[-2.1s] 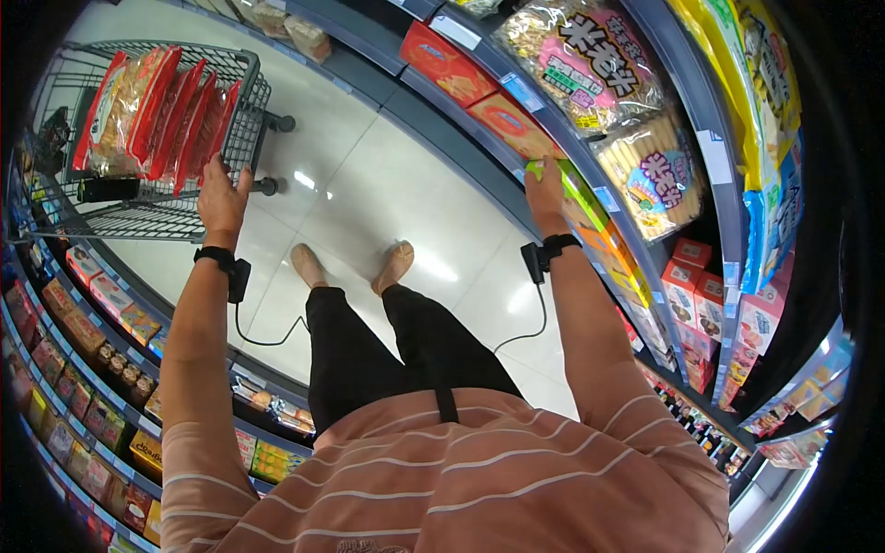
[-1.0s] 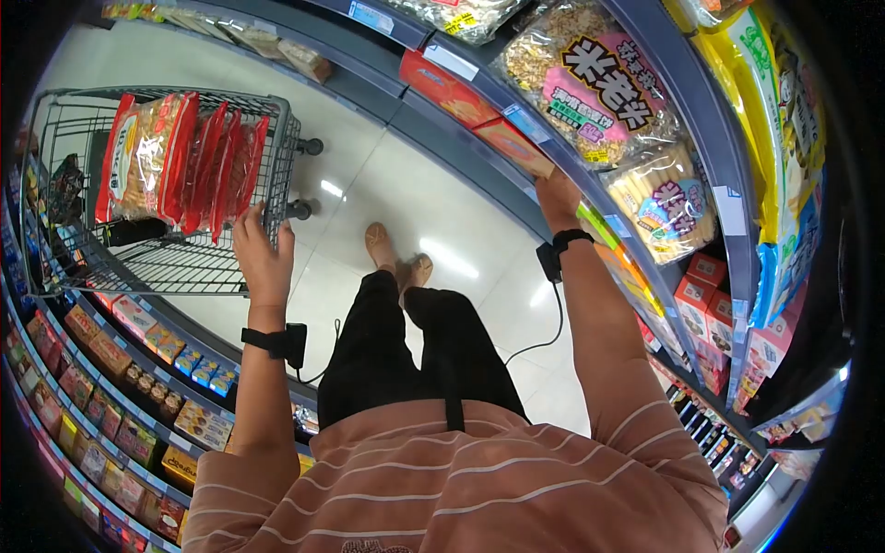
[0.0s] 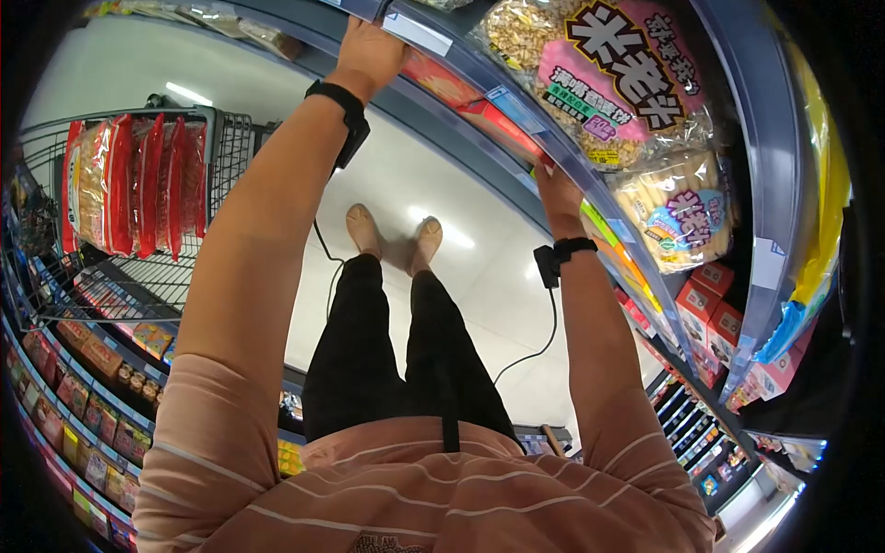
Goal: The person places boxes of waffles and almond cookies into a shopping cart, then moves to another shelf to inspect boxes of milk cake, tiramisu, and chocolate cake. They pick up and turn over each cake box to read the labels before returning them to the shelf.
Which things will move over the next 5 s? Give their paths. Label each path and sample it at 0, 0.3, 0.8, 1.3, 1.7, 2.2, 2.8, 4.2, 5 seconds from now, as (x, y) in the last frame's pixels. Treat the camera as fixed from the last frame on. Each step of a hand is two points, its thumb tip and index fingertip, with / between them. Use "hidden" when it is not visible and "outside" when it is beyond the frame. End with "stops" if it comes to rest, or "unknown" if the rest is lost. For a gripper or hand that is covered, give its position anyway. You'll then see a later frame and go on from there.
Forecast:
red waffle box: (440, 80) (441, 81) (441, 85) (398, 161) (369, 355) (378, 454) (310, 488) (185, 204) (187, 229)
gold and red waffle box: (505, 134) (508, 136) (511, 145) (503, 235) (544, 339) (558, 399) (545, 419) (318, 326) (245, 324)
left hand: (399, 52)/(393, 39) (403, 52)/(405, 40) (389, 72)/(406, 51) (365, 172)/(350, 133) (311, 356)/(295, 300) (299, 473)/(283, 401) (241, 520)/(190, 429) (190, 208)/(167, 206) (189, 249)/(176, 242)
right hand: (537, 161)/(548, 152) (535, 168)/(550, 151) (537, 174)/(549, 154) (538, 273)/(545, 249) (600, 367)/(588, 326) (612, 430)/(606, 383) (608, 451)/(598, 413) (411, 382)/(406, 306) (305, 375)/(307, 310)

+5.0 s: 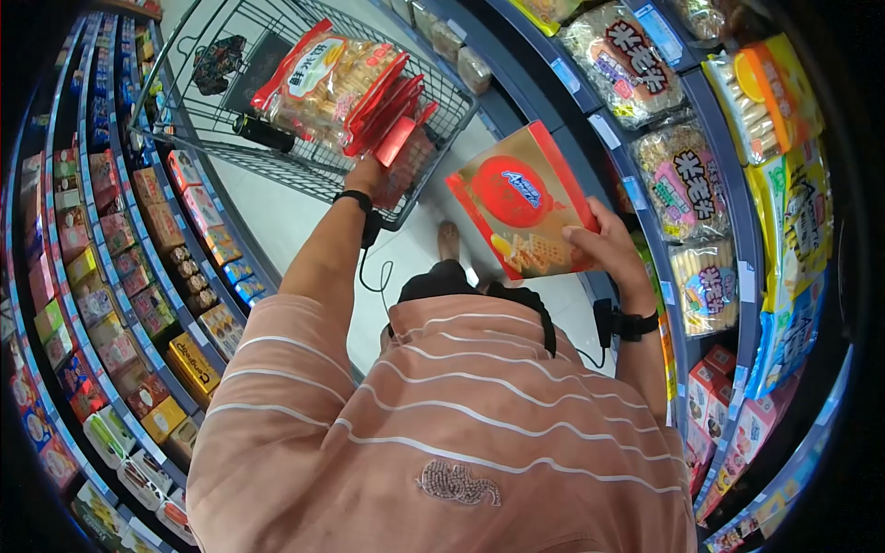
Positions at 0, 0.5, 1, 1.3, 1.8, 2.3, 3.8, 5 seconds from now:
grey wire shopping cart: (307, 104) (307, 104) (307, 104) (307, 104) (307, 104) (337, 114) (416, 219) (400, 202)
red waffle box: (404, 155) (393, 167) (390, 194) (382, 178) (371, 151) stops
gold and red waffle box: (526, 203) (458, 149) (392, 155) (388, 168) (397, 161) (406, 155) hidden (473, 267)
green almond cookie box: (635, 279) (635, 279) (635, 279) (635, 279) (635, 279) (635, 279) (642, 262) (635, 263)
left hand: (386, 170)/(370, 161) (372, 167)/(356, 161) (366, 171)/(356, 169) (354, 173)/(343, 169) (395, 189)/(373, 176) (373, 180)/(364, 165) (463, 255)/(446, 244) (486, 312)/(470, 303)
right hand: (569, 230)/(568, 210) (516, 171)/(514, 143) (426, 115)/(402, 108) (415, 135)/(398, 131) (411, 148)/(402, 143) (457, 188)/(448, 169) (636, 300)/(655, 285) (640, 299)/(653, 287)

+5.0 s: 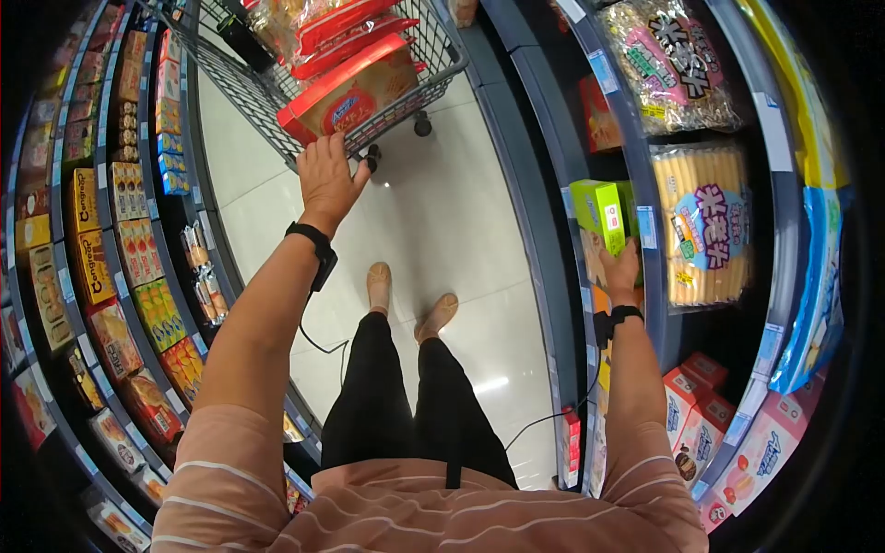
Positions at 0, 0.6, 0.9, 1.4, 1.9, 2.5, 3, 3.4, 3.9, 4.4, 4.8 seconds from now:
grey wire shopping cart: (325, 62) (312, 58) (299, 55) stops
green almond cookie box: (599, 225) (484, 170) (445, 97) (351, 77) (339, 89) (356, 78) stops
green almond cookie box: (628, 210) (628, 210) (628, 210) (628, 210) (628, 210) (628, 210) (628, 210) (616, 223) (618, 223) (610, 228) (598, 221)
left hand: (364, 162)/(342, 134) (358, 184)/(338, 151) (328, 184)/(297, 141) (292, 134)/(253, 86) (282, 107)/(286, 111) (273, 86)/(294, 103) (267, 113)/(252, 100) (375, 214)/(373, 196) (428, 247)/(425, 235) (437, 259)/(435, 251) (421, 264)/(420, 257)
right hand: (602, 248)/(622, 237) (547, 208)/(553, 157) (476, 99)/(454, 38) (366, 56)/(337, 30) (398, 49)/(393, 17) (497, 232)/(506, 216) (578, 280)/(598, 275) (618, 268)/(629, 271) (632, 253)/(650, 250) (622, 277)/(639, 261) (601, 261)/(622, 255)

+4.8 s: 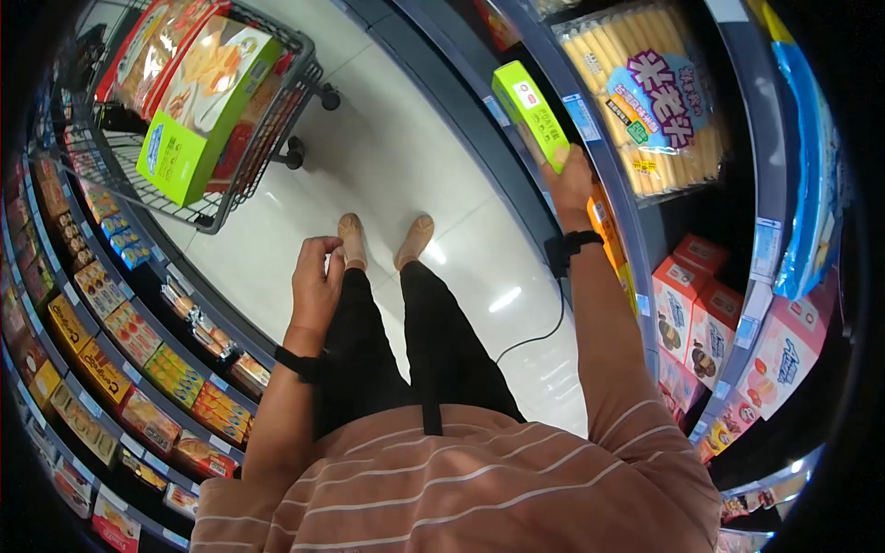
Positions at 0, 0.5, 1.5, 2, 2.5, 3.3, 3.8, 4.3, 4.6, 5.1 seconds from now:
green almond cookie box: (531, 122) (382, 248) (183, 107) (213, 113) stops
bunch of orange cake boxes: (604, 228) (604, 228) (604, 228) (604, 228) (604, 228) (593, 231) (591, 228) (591, 232) (585, 223) (575, 199)
left hand: (339, 250)/(337, 243) (283, 247)/(265, 211) (114, 183)/(148, 161) (138, 217)/(155, 218) (568, 221)/(558, 182) (597, 188)/(594, 174) (598, 181)/(596, 169) (596, 181)/(594, 171) (596, 185)/(594, 175) (585, 165)/(580, 149)
right hand: (545, 166)/(568, 152) (466, 276)/(466, 245) (452, 279)/(444, 271) (537, 297)/(533, 289) (593, 289)/(582, 284) (593, 260)/(582, 252) (591, 256)/(579, 249) (604, 251)/(590, 237) (606, 247)/(596, 237) (613, 224)/(610, 213)

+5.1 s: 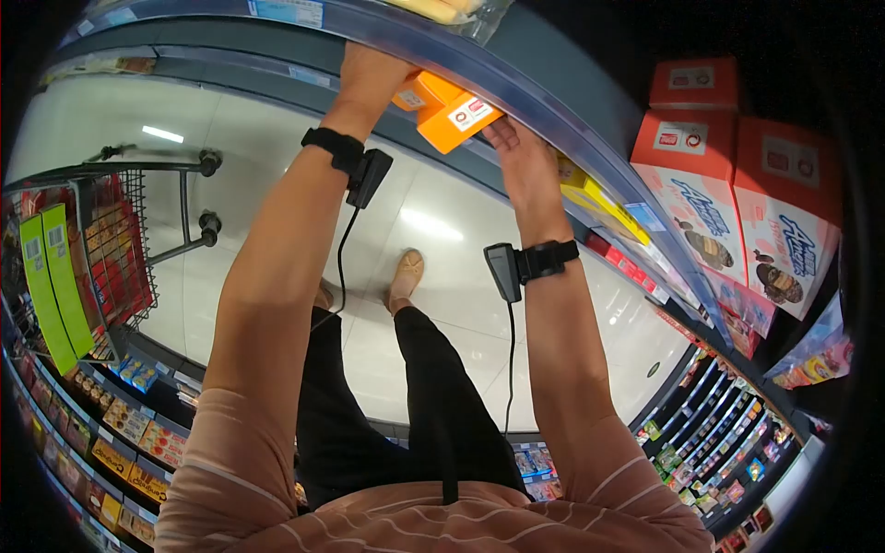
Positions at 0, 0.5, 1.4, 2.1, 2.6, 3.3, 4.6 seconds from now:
bunch of orange cake boxes: (448, 111) (426, 91) (303, 69) (321, 76) stops
bunch of yellow cake boxes: (597, 200) (597, 200) (597, 200) (597, 200) (602, 214) (602, 213) (511, 154)
left hand: (423, 56)/(408, 42) (401, 55)/(391, 60) (262, 62)/(254, 63) (544, 163)/(528, 133) (575, 144)/(575, 124) (570, 117)/(571, 99) (508, 113)/(488, 99)
right hand: (519, 110)/(512, 98) (463, 105)/(466, 102) (333, 104)/(369, 91) (578, 260)/(566, 249) (615, 239)/(601, 227) (618, 231)/(608, 220) (561, 176)/(558, 158)

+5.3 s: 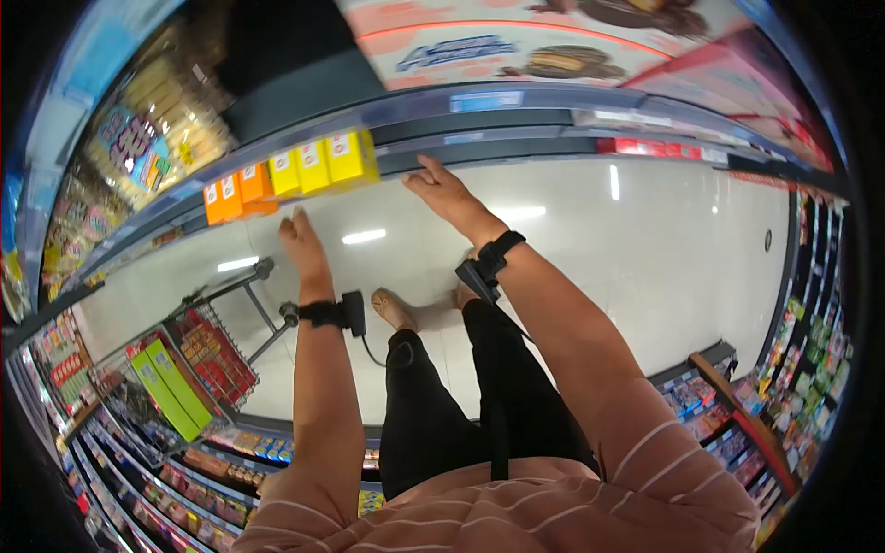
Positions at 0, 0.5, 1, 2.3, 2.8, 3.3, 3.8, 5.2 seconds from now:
bunch of white cake boxes: (622, 122) (622, 122) (628, 117) (528, 118) (459, 135) (488, 132) stops
bunch of pale pink cake boxes: (698, 135) (698, 135) (698, 135) (698, 135) (698, 135) (698, 135) (706, 132) (594, 125)
left hand: (299, 210)/(303, 213) (486, 185)/(465, 176) (582, 66)/(568, 49) (496, 101)/(482, 91) (420, 152)/(394, 137) (640, 118)/(619, 95) (686, 94)/(667, 67) (557, 126)/(532, 119)
right hand: (405, 179)/(421, 159) (609, 220)/(596, 215) (648, 168)/(632, 162) (548, 128)/(543, 111) (483, 168)/(482, 146) (677, 193)/(665, 186) (697, 159)/(685, 152) (611, 151)/(605, 132)

